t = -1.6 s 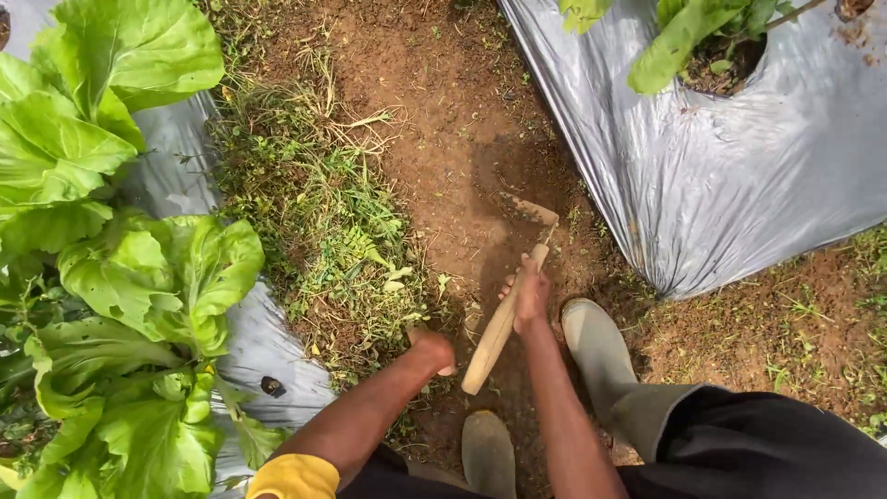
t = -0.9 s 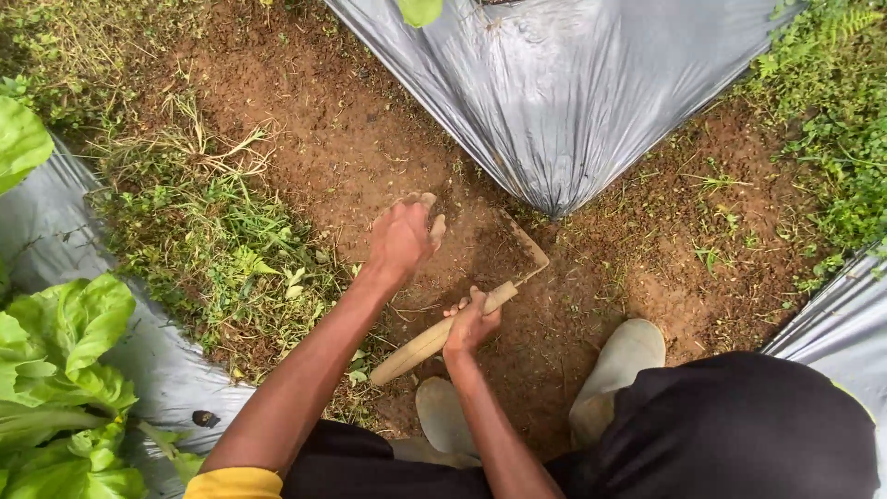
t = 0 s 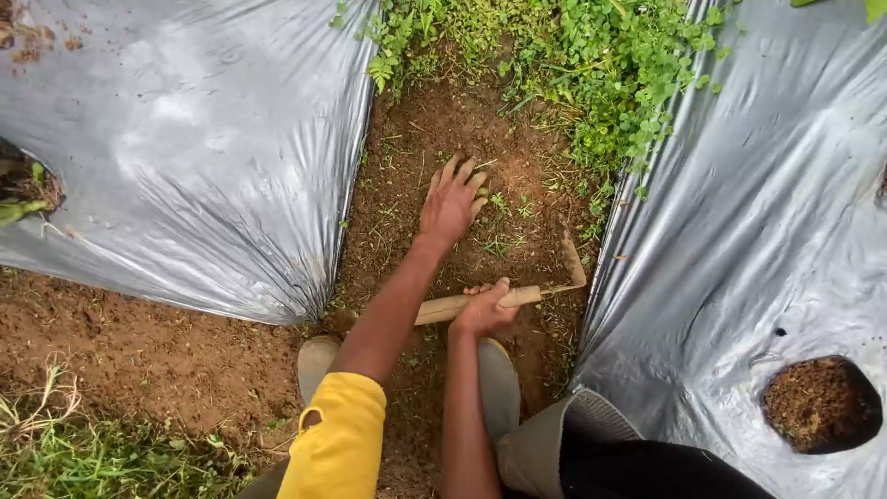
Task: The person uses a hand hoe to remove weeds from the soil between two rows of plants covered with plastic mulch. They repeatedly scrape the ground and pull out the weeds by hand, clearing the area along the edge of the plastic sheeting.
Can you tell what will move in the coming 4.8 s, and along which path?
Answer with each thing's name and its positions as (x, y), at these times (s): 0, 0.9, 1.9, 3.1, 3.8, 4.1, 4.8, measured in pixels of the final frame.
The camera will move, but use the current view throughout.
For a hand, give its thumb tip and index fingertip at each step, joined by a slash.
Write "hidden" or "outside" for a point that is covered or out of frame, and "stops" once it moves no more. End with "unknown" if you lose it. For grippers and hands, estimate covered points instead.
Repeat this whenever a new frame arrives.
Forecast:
wooden-handled hand hoe: (485, 302) (467, 284) (508, 288) (496, 274) (506, 288) (495, 288) (405, 379)
left hand: (480, 201)/(484, 175) (508, 213)/(505, 172) (486, 249)/(498, 230) (487, 200)/(477, 135) (426, 221)/(421, 184) (409, 265)/(416, 243) (369, 245)/(395, 218)
right hand: (502, 281)/(499, 289) (487, 261)/(483, 263) (537, 262)/(535, 266) (480, 258)/(479, 261) (504, 249)/(512, 252) (492, 250)/(499, 259) (411, 346)/(413, 349)

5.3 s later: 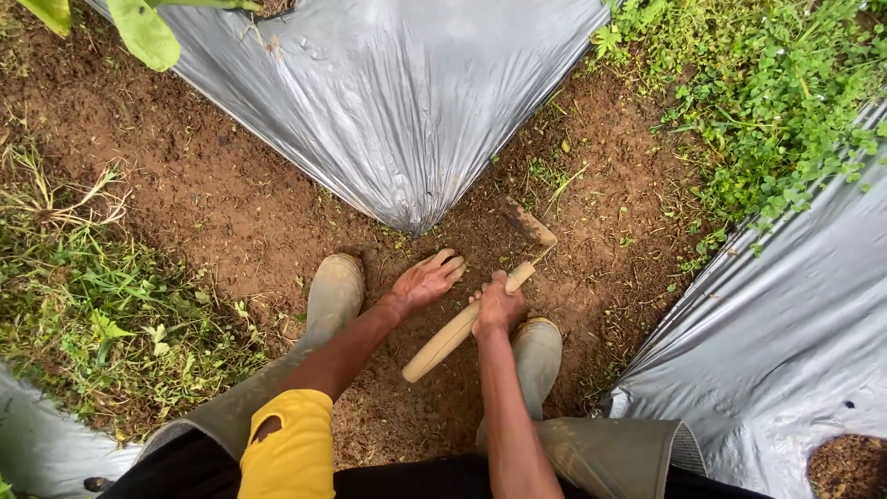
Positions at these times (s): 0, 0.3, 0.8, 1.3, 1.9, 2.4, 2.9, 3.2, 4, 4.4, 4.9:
wooden-handled hand hoe: (485, 305) (500, 295) (508, 286) (556, 293) (552, 278) (556, 273) (552, 266) (554, 272) (532, 274) (519, 270) (514, 272)
left hand: (443, 281)/(454, 270) (455, 264)/(463, 261) (523, 192)/(542, 179) (547, 245)/(582, 233) (560, 206)/(571, 182) (549, 190)/(566, 178) (601, 152)/(616, 125) (561, 197)/(560, 169) (541, 206)/(540, 185) (539, 202)/(530, 195) (532, 208)/(518, 199)
right hand: (500, 279)/(495, 281) (514, 262)/(513, 265) (522, 262)/(517, 267) (580, 273)/(579, 278) (579, 258)/(577, 265) (585, 254)/(585, 260) (583, 246)/(584, 255) (578, 251)/(580, 258) (556, 249)/(556, 254) (542, 251)/(534, 255) (531, 254)/(520, 260)

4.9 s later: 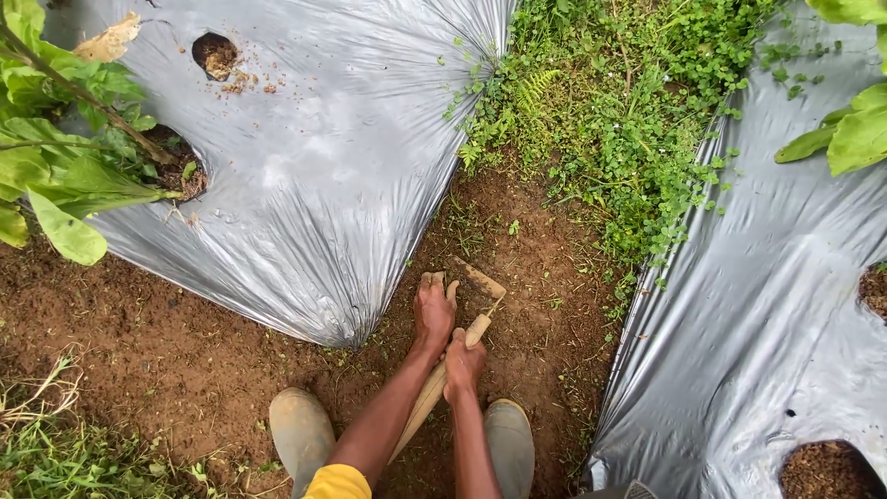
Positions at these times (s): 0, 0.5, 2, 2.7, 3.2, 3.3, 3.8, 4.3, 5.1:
wooden-handled hand hoe: (452, 359) (448, 381) (494, 353) (483, 367) (447, 370) (438, 374) (440, 375) (464, 368) (463, 369)
left hand: (456, 294)/(443, 289) (435, 312)/(438, 322) (445, 255)/(447, 263) (445, 299)/(448, 291) (451, 290)/(452, 288) (446, 293)/(445, 292) (451, 270)/(449, 266) (462, 271)/(468, 228) (460, 272)/(459, 269)
right hand: (462, 337)/(456, 346) (450, 356)/(446, 375) (490, 330)/(494, 326) (485, 335)/(488, 342) (458, 338)/(460, 346) (446, 342)/(448, 351) (449, 345)/(451, 350) (478, 340)/(482, 347) (480, 341)/(487, 345)

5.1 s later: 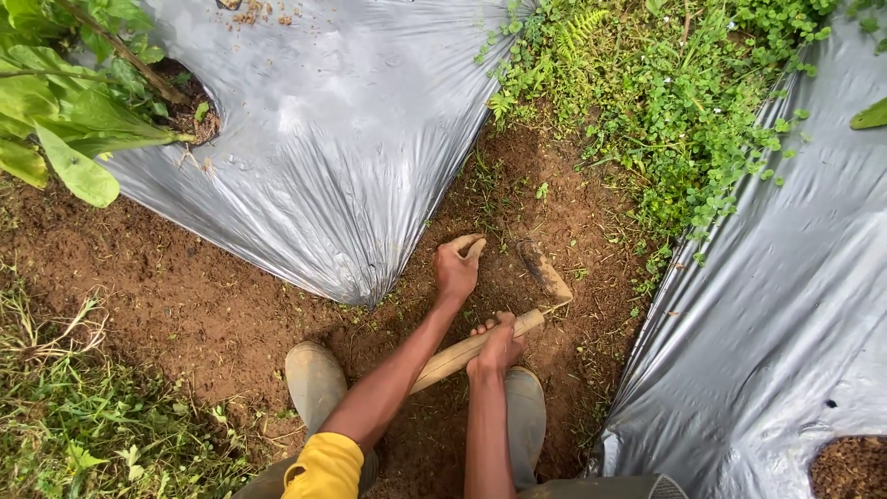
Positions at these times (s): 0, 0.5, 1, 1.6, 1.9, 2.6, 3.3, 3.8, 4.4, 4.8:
wooden-handled hand hoe: (482, 342) (509, 323) (592, 284) (650, 280) (641, 289) (678, 262) (633, 251) (657, 238) stops
left hand: (484, 242)/(483, 239) (523, 204)/(514, 167) (608, 164)/(629, 132) (556, 191)/(555, 178) (542, 176)/(571, 183) (701, 197)/(707, 172) (686, 182)/(744, 192) (665, 182)/(664, 188) (682, 170)/(674, 178) (684, 165)/(686, 175)
right hand: (501, 315)/(509, 319) (530, 301)/(531, 307) (595, 249)/(591, 258) (638, 262)/(633, 271) (652, 269)/(648, 274) (686, 243)/(687, 249) (653, 237)/(652, 246) (673, 224)/(667, 239) (662, 226)/(663, 246) (678, 223)/(682, 245)

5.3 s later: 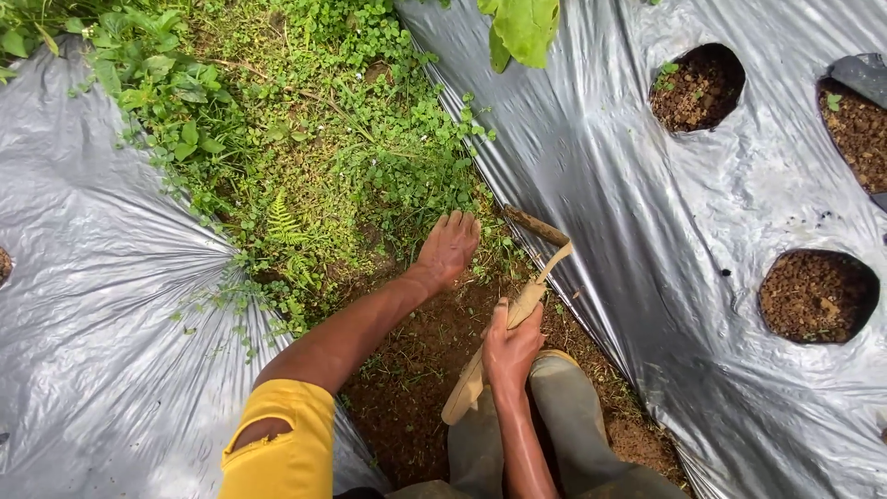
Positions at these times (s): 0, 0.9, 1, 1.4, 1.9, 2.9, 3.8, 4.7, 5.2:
wooden-handled hand hoe: (510, 323) (504, 323) (494, 317) (502, 322) (493, 311) (471, 344) (509, 352) (480, 326) (490, 312)
left hand: (467, 248)/(474, 226) (469, 233)/(463, 225) (467, 235)/(461, 231) (461, 234)/(456, 234) (457, 242)/(460, 234) (456, 248)/(465, 230) (520, 247)/(497, 228) (467, 254)/(460, 231) (467, 248)/(463, 243)
right hand: (501, 304)/(517, 299) (495, 312)/(519, 302) (488, 312)/(507, 302) (492, 313)/(511, 305) (490, 305)/(511, 295) (474, 325)/(503, 320) (511, 329)/(518, 332) (471, 310)/(498, 300) (482, 295)/(502, 287)

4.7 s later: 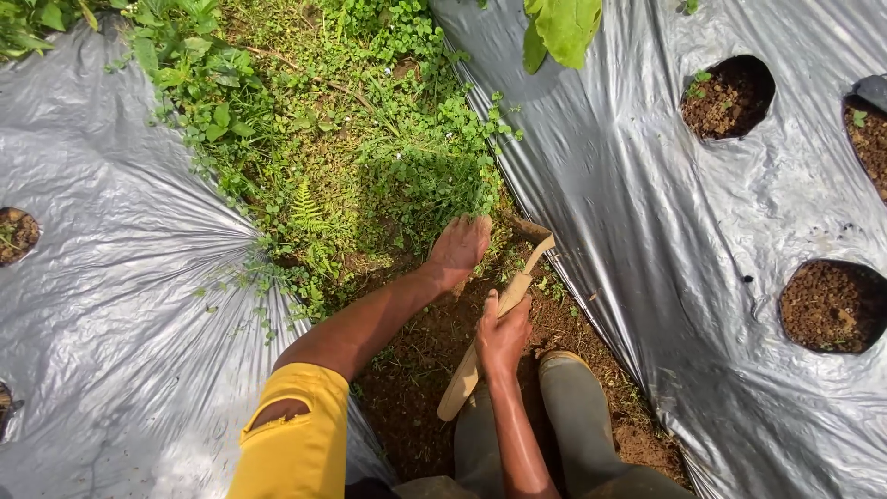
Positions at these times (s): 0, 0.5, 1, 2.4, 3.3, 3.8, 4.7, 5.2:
wooden-handled hand hoe: (499, 316) (509, 302) (496, 314) (473, 318) (466, 329) (480, 334) (493, 342) (518, 338)
left hand: (488, 246)/(481, 224) (485, 242)/(480, 237) (475, 227)/(472, 229) (470, 257)/(478, 231) (458, 255)/(455, 252) (436, 223)/(436, 228) (458, 259)/(475, 236) (447, 266)/(461, 231)
right hand: (491, 300)/(517, 292) (503, 285)/(523, 278) (490, 294)/(517, 290) (485, 297)/(484, 295) (471, 307)/(469, 307) (489, 306)/(487, 306) (497, 322)/(500, 320) (513, 325)/(525, 316)

